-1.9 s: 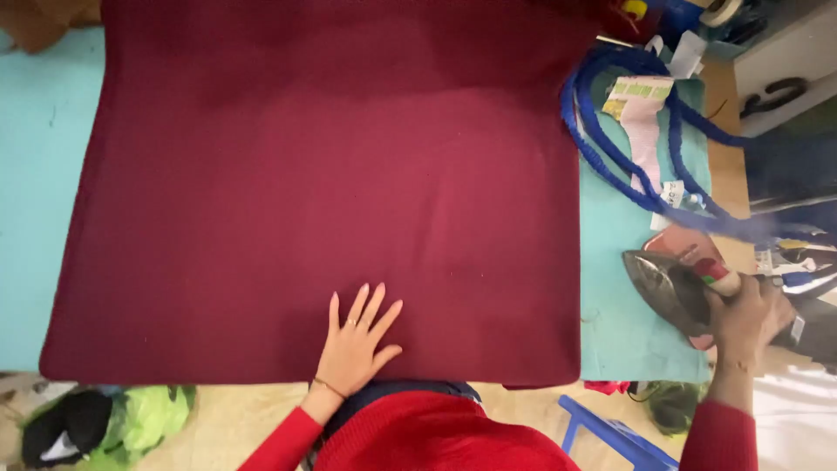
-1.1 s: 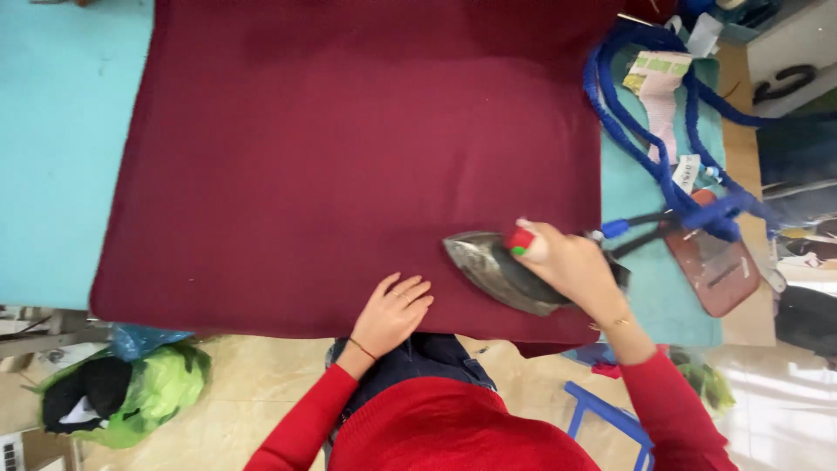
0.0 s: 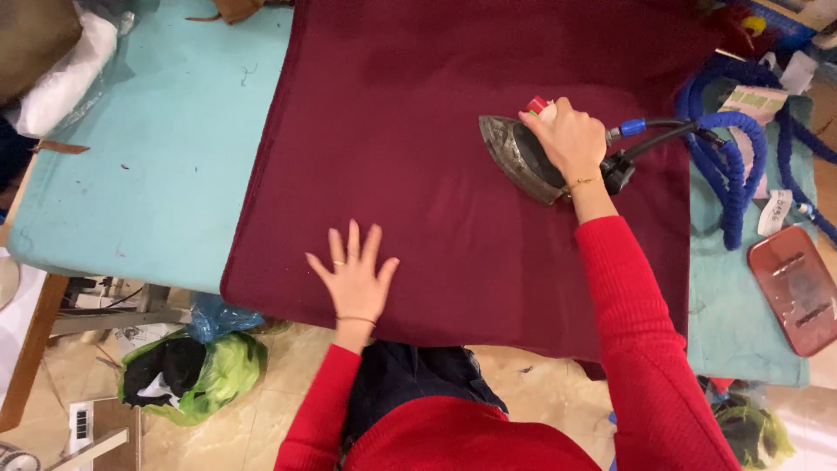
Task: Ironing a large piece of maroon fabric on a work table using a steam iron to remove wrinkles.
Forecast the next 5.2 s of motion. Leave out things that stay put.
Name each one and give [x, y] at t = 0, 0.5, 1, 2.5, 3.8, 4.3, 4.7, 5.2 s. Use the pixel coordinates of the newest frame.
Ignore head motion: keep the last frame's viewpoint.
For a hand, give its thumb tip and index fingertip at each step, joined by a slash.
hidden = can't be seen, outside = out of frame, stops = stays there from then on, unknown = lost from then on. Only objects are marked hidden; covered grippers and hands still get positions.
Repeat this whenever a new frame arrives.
steam iron with red handle: [549, 160] [524, 264] [544, 224] [546, 279] [562, 138] stops
left hand: [394, 260]/[377, 228] [383, 254]/[357, 222] [383, 254]/[358, 225] [381, 254]/[359, 227] [371, 252]/[346, 232] stops
right hand: [518, 117]/[560, 119] [498, 240]/[538, 239] [515, 192]/[556, 196] [513, 259]/[551, 254] [533, 92]/[572, 96] stops

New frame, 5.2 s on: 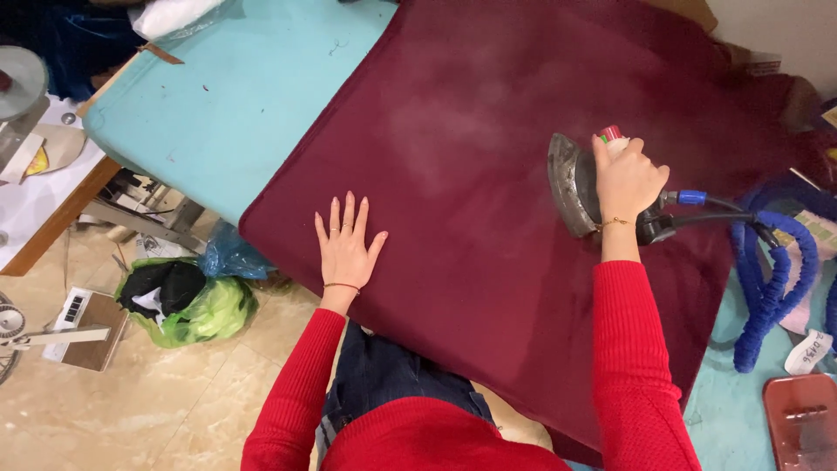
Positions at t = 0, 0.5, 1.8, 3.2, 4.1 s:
steam iron with red handle: [603, 191] [602, 188] [502, 240] [583, 144] [577, 137]
left hand: [386, 232]/[366, 200] [386, 230]/[366, 197] [398, 72]/[404, 44] [445, 112]/[459, 83] [399, 56]/[404, 48]
right hand: [590, 139]/[628, 153] [590, 136]/[629, 151] [507, 216]/[536, 240] [596, 113]/[623, 132] [595, 107]/[624, 123]

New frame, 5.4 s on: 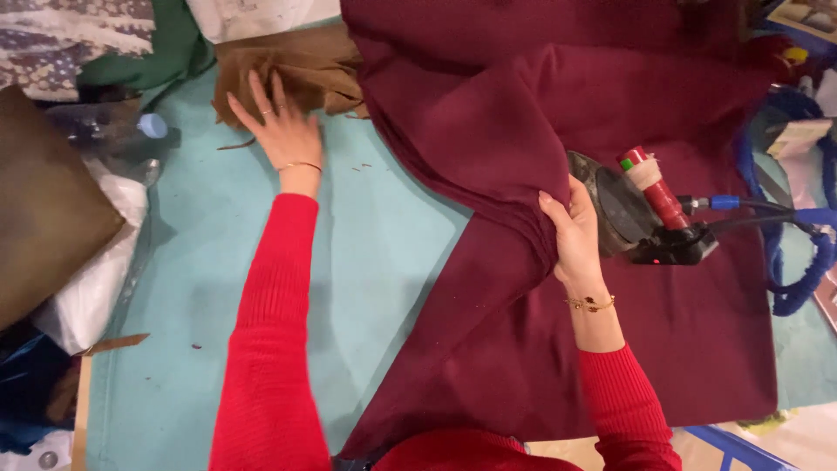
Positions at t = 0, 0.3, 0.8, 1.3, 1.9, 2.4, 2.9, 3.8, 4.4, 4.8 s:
steam iron with red handle: [637, 212] [637, 212] [637, 212] [637, 212] [632, 208] [642, 212] [653, 249] [684, 334] [671, 266] [683, 334]
large maroon fabric: [575, 235] [577, 235] [576, 233] [562, 227] [553, 226] stops
brown fabric scraps: [288, 86] [266, 115] stops
left hand: [318, 115]/[284, 90] [443, 277]/[455, 249] [337, 160]/[327, 142] [431, 93]/[428, 80] [511, 286]/[515, 242] [405, 269]/[388, 235] [488, 365]/[473, 330] [570, 390]/[557, 349] [585, 405]/[582, 366] [571, 391]/[559, 362]
right hand: [542, 195]/[551, 175] [535, 183]/[546, 161] [525, 181]/[537, 160] [439, 194]/[439, 166] [615, 191]/[664, 161] [622, 167]/[657, 178] [621, 203]/[659, 214] [628, 310]/[674, 309] [620, 215]/[663, 222] [621, 296]/[662, 294]

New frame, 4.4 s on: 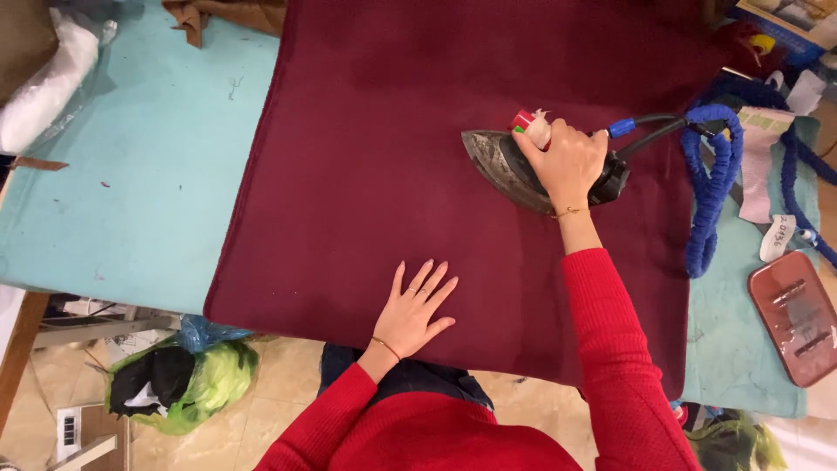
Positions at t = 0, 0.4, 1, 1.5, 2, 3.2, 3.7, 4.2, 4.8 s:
steam iron with red handle: [536, 169] [526, 225] [523, 283] [531, 163] [529, 177] stops
left hand: [455, 320]/[458, 280] [440, 299]/[433, 268] [435, 296]/[423, 262] [442, 295]/[430, 260] [439, 295]/[425, 261] [433, 289]/[419, 259] stops
right hand: [514, 132]/[555, 145] [496, 204]/[538, 209] [490, 281]/[530, 281] [504, 125]/[547, 136] [499, 141]/[541, 149] [506, 131]/[549, 146] stops

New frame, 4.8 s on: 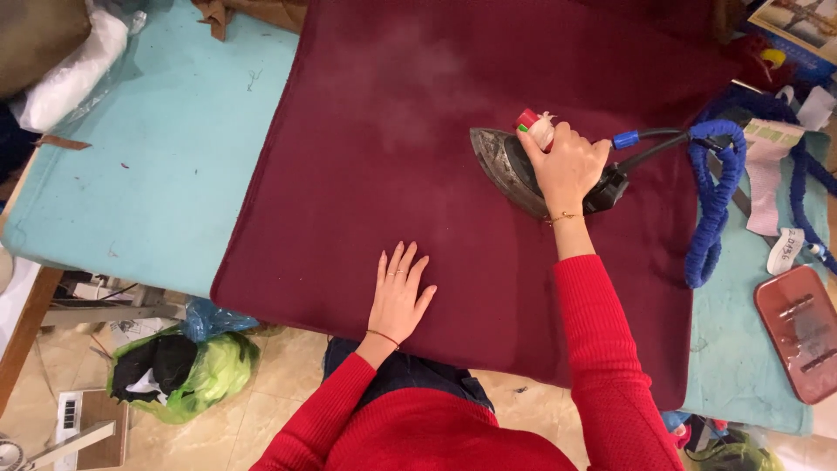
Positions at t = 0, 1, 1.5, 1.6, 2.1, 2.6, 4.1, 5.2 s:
steam iron with red handle: [540, 170] [540, 172] [540, 173] [540, 172] [511, 222] [461, 318] [473, 231] [487, 132]
left hand: [436, 285]/[427, 257] [436, 286]/[426, 258] [438, 290]/[428, 252] [421, 286]/[406, 249] [284, 268]/[262, 238] [315, 258]/[300, 221] [281, 234]/[270, 203] [283, 233]/[269, 199]
right hand: [516, 133]/[557, 146] [517, 134]/[557, 145] [516, 137]/[558, 146] [517, 134]/[558, 144] [495, 188]/[534, 203] [444, 292]/[481, 314] [461, 196]/[497, 215] [474, 86]/[508, 105]

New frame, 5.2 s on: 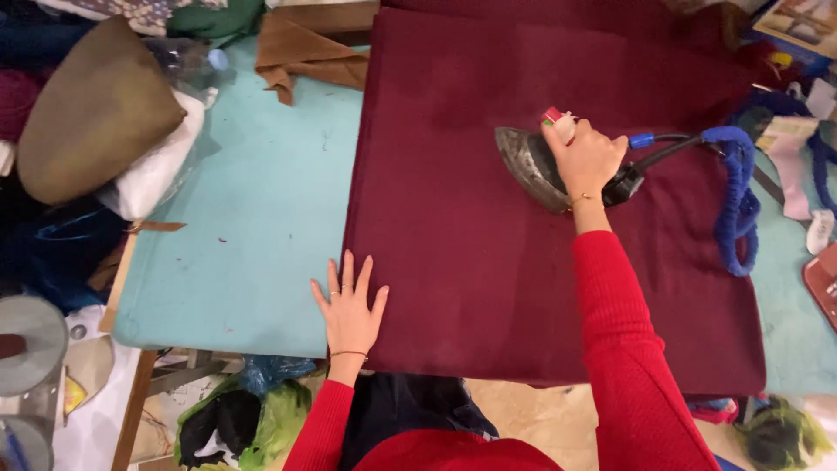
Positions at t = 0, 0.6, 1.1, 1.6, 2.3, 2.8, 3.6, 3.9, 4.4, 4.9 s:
steam iron with red handle: [560, 166] [542, 213] [528, 318] [555, 205] [568, 167] [568, 164] [556, 332] [562, 310] [567, 181] [557, 197]
left hand: [387, 287]/[370, 257] [385, 287]/[368, 258] [384, 285]/[369, 257] [385, 285]/[369, 257] [387, 289]/[364, 258] [443, 306]/[424, 273] [426, 299]/[403, 267] stops
right hand: [544, 126]/[578, 140] [517, 179]/[555, 189] [504, 303]/[546, 315] [534, 175]/[576, 184] [545, 131]/[586, 141] [544, 129]/[584, 136] [528, 331]/[566, 329] [536, 311]/[574, 308] [542, 147]/[580, 156] [533, 161]/[569, 168]

